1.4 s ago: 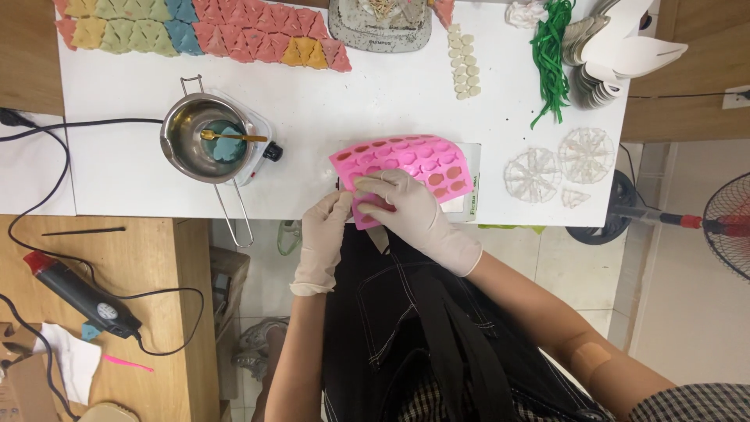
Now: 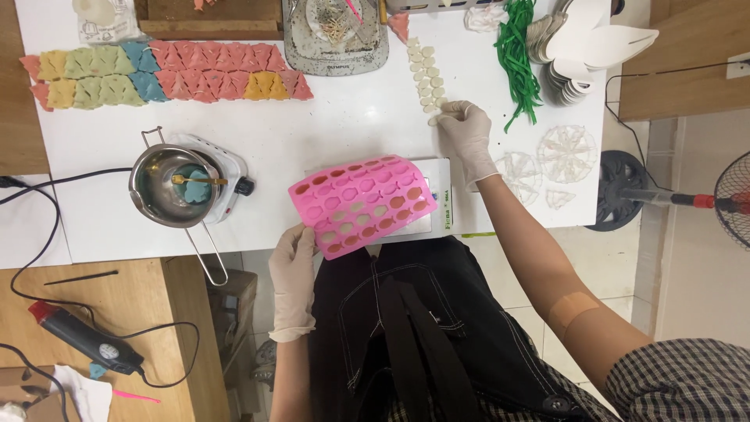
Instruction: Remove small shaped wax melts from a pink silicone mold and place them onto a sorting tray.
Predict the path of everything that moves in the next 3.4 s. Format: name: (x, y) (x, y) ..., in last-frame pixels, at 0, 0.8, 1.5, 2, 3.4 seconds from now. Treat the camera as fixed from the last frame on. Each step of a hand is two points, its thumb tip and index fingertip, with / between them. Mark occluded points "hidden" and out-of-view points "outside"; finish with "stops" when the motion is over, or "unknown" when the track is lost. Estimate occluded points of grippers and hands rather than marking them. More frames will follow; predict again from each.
small cream wax melt: (339, 216) (341, 216) (336, 212) (331, 206) (432, 123)
left hand: (309, 231)/(312, 224) (310, 232)/(313, 224) (316, 224)/(318, 214) (319, 222)/(319, 204) (316, 233)/(314, 226)
right hand: (441, 119)/(444, 110) (431, 118)/(449, 104) (424, 138)/(426, 119) (342, 230)/(330, 206) (439, 116)/(444, 111)

